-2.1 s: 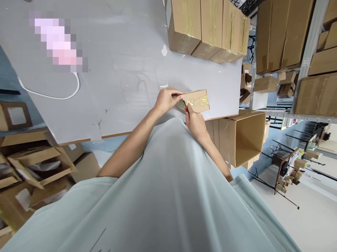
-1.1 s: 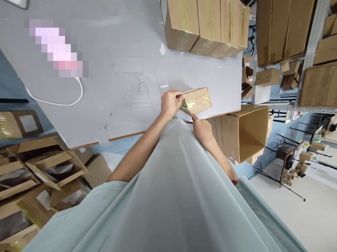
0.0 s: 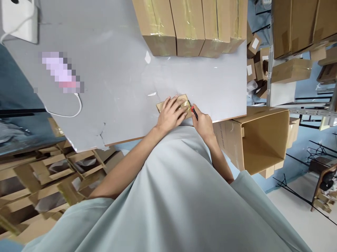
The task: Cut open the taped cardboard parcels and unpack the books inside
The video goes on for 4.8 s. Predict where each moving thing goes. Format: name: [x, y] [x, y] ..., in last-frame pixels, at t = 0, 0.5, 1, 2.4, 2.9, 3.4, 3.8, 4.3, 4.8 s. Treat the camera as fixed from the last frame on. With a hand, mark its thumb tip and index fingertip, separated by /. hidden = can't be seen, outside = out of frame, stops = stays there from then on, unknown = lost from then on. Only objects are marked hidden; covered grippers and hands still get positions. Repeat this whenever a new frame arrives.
small taped cardboard box: [174, 108] [174, 106] [175, 107] [159, 113] [170, 104] [163, 105] [164, 104] [165, 103] [165, 101]
red and black utility knife: [194, 111] [192, 111] [193, 110] hidden [194, 103] [188, 98] [163, 111] [160, 108] [176, 101]
left hand: [187, 114]/[190, 108] [186, 114]/[189, 107] [188, 113]/[191, 109] [136, 118]/[138, 111] [144, 107]/[146, 101] [141, 112]/[144, 102] [152, 115]/[152, 103] [155, 113]/[154, 101] [153, 109]/[151, 99]

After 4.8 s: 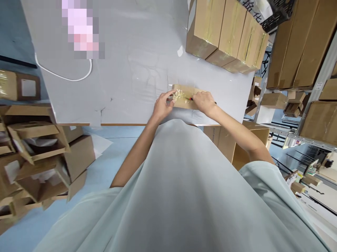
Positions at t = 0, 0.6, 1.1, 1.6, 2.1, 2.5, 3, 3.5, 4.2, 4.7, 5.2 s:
small taped cardboard box: [189, 97] [193, 99] [192, 97] [183, 95] [192, 104] stops
red and black utility knife: [198, 100] [228, 106] [226, 103] [213, 105] [213, 106] [211, 107] [211, 107] [202, 112] [186, 110] [183, 110] [213, 115]
left hand: [176, 100]/[175, 91] [181, 97]/[176, 90] [179, 95]/[174, 88] [159, 90]/[156, 84] [178, 109]/[178, 99] [178, 109]/[182, 96] [178, 109]/[182, 94] [180, 97]/[182, 95] [179, 98]/[182, 96] [179, 98]/[182, 98] [183, 98]/[185, 94]
right hand: [193, 101]/[197, 100] [218, 106]/[216, 106] [217, 106]/[216, 107] [203, 100]/[202, 107] [206, 104]/[205, 107] [206, 105]/[205, 105] [206, 105]/[205, 105] [196, 114]/[195, 110] [185, 113]/[183, 103] [189, 121]/[186, 113] [208, 119]/[208, 110]

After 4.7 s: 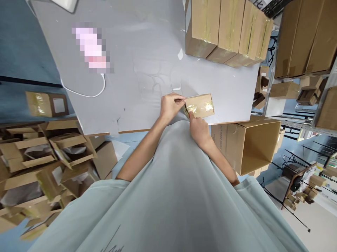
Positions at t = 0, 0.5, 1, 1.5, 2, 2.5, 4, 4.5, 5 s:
small taped cardboard box: [199, 106] [198, 107] [197, 104] [196, 104] [198, 106] [198, 105] [185, 108] [176, 109] [189, 106]
red and black utility knife: [189, 113] [219, 116] [225, 111] [223, 111] [218, 115] [216, 114] [220, 110] [230, 112] [230, 112]
left hand: [184, 100]/[186, 100] [188, 100]/[189, 96] [206, 110]/[208, 106] [207, 110]/[209, 106] [209, 111]/[211, 108] [209, 111]/[212, 108] [174, 110]/[163, 102] [154, 107]/[149, 105] [171, 100]/[171, 99]
right hand: [195, 123]/[192, 114] [213, 119]/[213, 109] [215, 115]/[212, 106] [212, 115]/[213, 103] [213, 118]/[214, 107] [215, 119]/[215, 110] [216, 114]/[218, 108] [198, 102]/[192, 104] [205, 107]/[205, 103]

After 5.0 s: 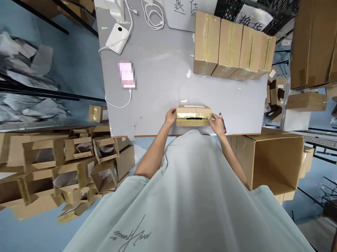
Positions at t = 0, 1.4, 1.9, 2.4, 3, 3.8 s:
left hand: [178, 110]/[179, 109] [181, 133]/[185, 133] [191, 123]/[192, 118] [175, 124]/[175, 118] [188, 122]/[191, 120] [191, 122]/[193, 117]
right hand: [207, 117]/[209, 113] [203, 100]/[205, 96] [201, 110]/[198, 111] [212, 119]/[209, 117] [203, 123]/[202, 119] [202, 119]/[201, 116]

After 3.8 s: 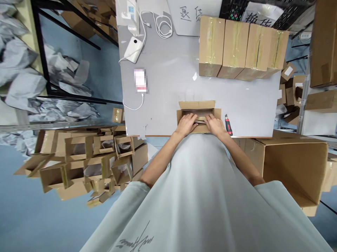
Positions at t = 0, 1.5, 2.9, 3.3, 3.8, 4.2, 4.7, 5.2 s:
tan book with colorful cover design: [200, 120] [226, 108] [211, 117] [208, 121] [196, 117] [194, 107] [199, 119] [198, 106]
right hand: [206, 121]/[206, 117] [236, 116]/[238, 119] [222, 126]/[225, 127] [217, 132]/[221, 132] [206, 124]/[210, 126] [202, 115]/[209, 117] [216, 115]/[212, 110] [213, 110]/[214, 108]

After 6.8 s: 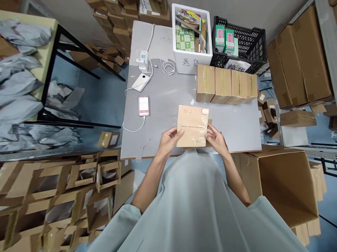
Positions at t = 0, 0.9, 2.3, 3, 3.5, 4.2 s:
tan book with colorful cover design: [192, 127] [195, 126] [202, 134] [198, 129] [197, 135] [194, 131]
left hand: [185, 130]/[185, 129] [188, 129]/[187, 129] [191, 133]/[190, 130] [191, 134]/[187, 131] [187, 133]/[187, 133] [182, 131]/[183, 129]
right hand: [204, 134]/[203, 123] [205, 135]/[205, 122] [213, 134]/[206, 131] [207, 130]/[206, 124] [207, 132]/[209, 131] [207, 130]/[205, 129]

